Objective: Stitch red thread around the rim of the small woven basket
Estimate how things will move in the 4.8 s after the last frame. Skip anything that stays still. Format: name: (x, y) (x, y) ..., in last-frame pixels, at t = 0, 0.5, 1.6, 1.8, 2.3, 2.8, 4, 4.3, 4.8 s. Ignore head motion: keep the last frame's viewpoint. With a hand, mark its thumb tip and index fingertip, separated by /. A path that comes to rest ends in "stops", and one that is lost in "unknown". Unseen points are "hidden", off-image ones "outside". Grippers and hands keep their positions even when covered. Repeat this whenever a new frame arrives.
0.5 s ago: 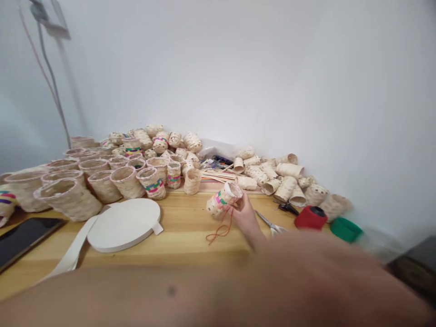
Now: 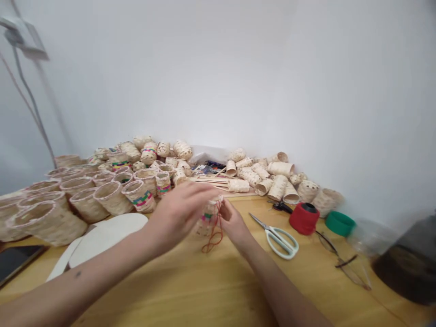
small woven basket with green and pink bands: (210, 215) (189, 237) (168, 248) (162, 257) (149, 282) (148, 287) (148, 302) (149, 303) (166, 229)
red thread: (215, 233) (202, 239) (195, 228) (200, 224) (218, 219) (217, 225) (207, 222) (207, 222) (191, 233)
left hand: (213, 209)/(230, 202) (187, 222)/(191, 228) (169, 235)/(173, 237) (168, 232)/(167, 241) (168, 239)/(162, 250) (167, 241)/(160, 252) (168, 259)/(163, 271) (174, 263)/(171, 274) (164, 238)/(171, 237)
right hand: (208, 214)/(208, 196) (196, 233)/(193, 214) (218, 209)/(222, 224) (235, 196)/(236, 206) (268, 184)/(267, 190) (240, 196)/(242, 199) (184, 261)/(178, 258) (180, 267)/(173, 267) (200, 235)/(206, 245)

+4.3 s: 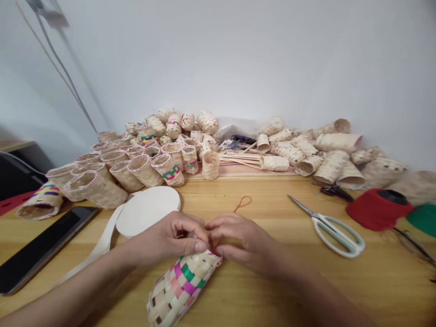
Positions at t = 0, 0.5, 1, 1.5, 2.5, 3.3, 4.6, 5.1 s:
small woven basket with green and pink bands: (185, 285) (196, 208) (198, 203) (208, 208) (215, 218) (210, 225) (184, 267) (180, 274)
red thread: (242, 203) (225, 214) (221, 227) (220, 229) (232, 229) (237, 220) (249, 214) (245, 236)
left hand: (208, 247)/(206, 257) (196, 217)/(202, 216) (202, 216)/(207, 216) (210, 225)/(216, 222) (216, 240)/(220, 237) (207, 234)/(222, 224) (193, 236)/(193, 242) (188, 243)/(193, 246)
right hand: (215, 250)/(207, 248) (236, 218)/(244, 230) (232, 213)/(227, 213) (225, 226)/(225, 233) (230, 217)/(233, 222) (269, 202)/(266, 196) (297, 175)/(300, 169) (251, 194)/(248, 196)

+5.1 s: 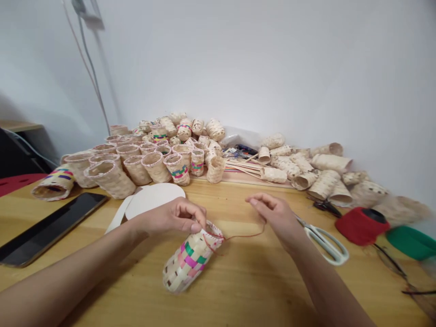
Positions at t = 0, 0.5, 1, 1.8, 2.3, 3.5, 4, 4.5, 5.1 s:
small woven basket with green and pink bands: (192, 257) (188, 244) (185, 240) (186, 244) (183, 249) (195, 265) (198, 253) (199, 267) (202, 282)
red thread: (245, 235) (219, 225) (224, 221) (236, 201) (250, 200) (253, 208) (232, 225) (229, 227) (235, 230)
left hand: (201, 231)/(202, 236) (190, 208)/(194, 214) (188, 203)/(190, 208) (189, 207)/(193, 212) (190, 213)/(194, 218) (204, 221)/(206, 226) (206, 213)/(206, 215) (212, 228)/(210, 234) (210, 246)/(219, 246)
right hand: (254, 198)/(250, 200) (229, 235)/(222, 223) (241, 215)/(235, 206) (262, 194)/(261, 201) (305, 182)/(308, 186) (226, 233)/(225, 239) (233, 224)/(230, 230) (237, 218)/(236, 225) (235, 220)/(227, 213)

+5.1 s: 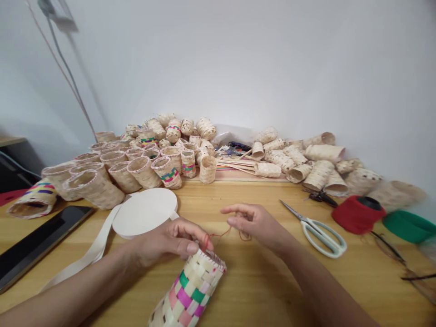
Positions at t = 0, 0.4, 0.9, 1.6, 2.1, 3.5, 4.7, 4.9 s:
small woven basket with green and pink bands: (189, 294) (186, 302) (176, 326) outside (192, 218) (208, 226) (207, 235) (207, 242)
red thread: (228, 232) (218, 234) (238, 227) (246, 225) (255, 214) (233, 200) (233, 200) (239, 204)
left hand: (198, 254)/(209, 252) (199, 259)/(210, 259) (199, 279)/(212, 285) (197, 287)/(204, 295) (199, 219)/(207, 211) (205, 232)/(213, 232) (201, 224)/(213, 223) (203, 230)/(211, 237)
right hand: (226, 221)/(219, 215) (218, 227)/(219, 233) (246, 198)/(245, 202) (264, 184)/(262, 192) (265, 197)/(257, 180) (222, 226)/(221, 231) (224, 226)/(225, 235) (225, 231)/(227, 242)

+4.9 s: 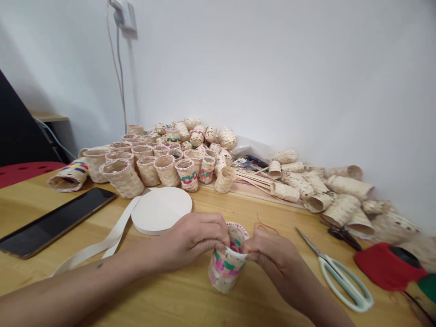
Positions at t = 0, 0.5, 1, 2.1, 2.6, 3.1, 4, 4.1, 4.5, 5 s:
small woven basket with green and pink bands: (228, 258) (228, 258) (228, 257) (228, 254) (228, 257) (223, 250) (224, 250) (224, 250) (224, 251) (220, 220)
red thread: (263, 225) (263, 228) (268, 229) (273, 230) (271, 231) (250, 233) (239, 233) (239, 233) (240, 233) (271, 231)
left hand: (228, 245)/(232, 254) (225, 239)/(226, 253) (236, 249)/(238, 254) (228, 236)/(230, 248) (234, 246)/(235, 250) (227, 231)/(226, 231) (228, 231)/(226, 239) (228, 232)/(227, 239) (228, 232)/(228, 240) (225, 236)/(231, 239)
right hand: (246, 251)/(245, 263) (247, 248)/(239, 248) (241, 249)/(236, 253) (247, 242)/(235, 236) (240, 247)/(234, 251) (255, 232)/(241, 218) (246, 238)/(236, 236) (246, 238)/(236, 236) (246, 239)/(236, 236) (241, 241)/(234, 245)

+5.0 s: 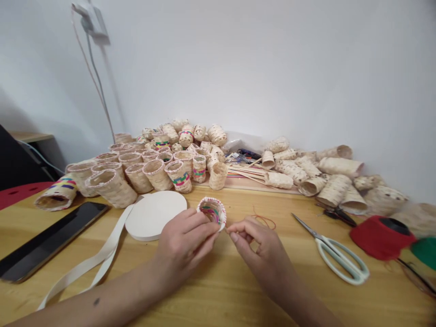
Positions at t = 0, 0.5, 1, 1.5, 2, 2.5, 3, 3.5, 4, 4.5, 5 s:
small woven basket with green and pink bands: (211, 216) (213, 220) (216, 222) (221, 228) (219, 256) (186, 303) (188, 298) (191, 297) (180, 310) (188, 292) (190, 305)
red thread: (262, 220) (257, 220) (267, 222) (270, 224) (245, 263) (255, 244) (223, 275) (223, 246) (258, 234) (224, 252) (224, 261)
left hand: (217, 231)/(222, 233) (218, 236)/(224, 236) (220, 236)/(225, 238) (228, 249)/(230, 247) (226, 266)/(230, 273) (206, 270)/(209, 275) (203, 264)/(205, 271) (209, 260)/(208, 266) (198, 273)/(201, 275) (206, 254)/(209, 257) (211, 266)/(213, 270)
right hand: (234, 233)/(227, 238) (230, 233)/(227, 240) (231, 231)/(228, 219) (234, 234)/(232, 241) (272, 210)/(272, 214) (298, 191)/(300, 199) (229, 263)/(216, 256) (231, 235)/(234, 246) (284, 206)/(281, 207) (222, 261)/(220, 255) (226, 239)/(226, 248)

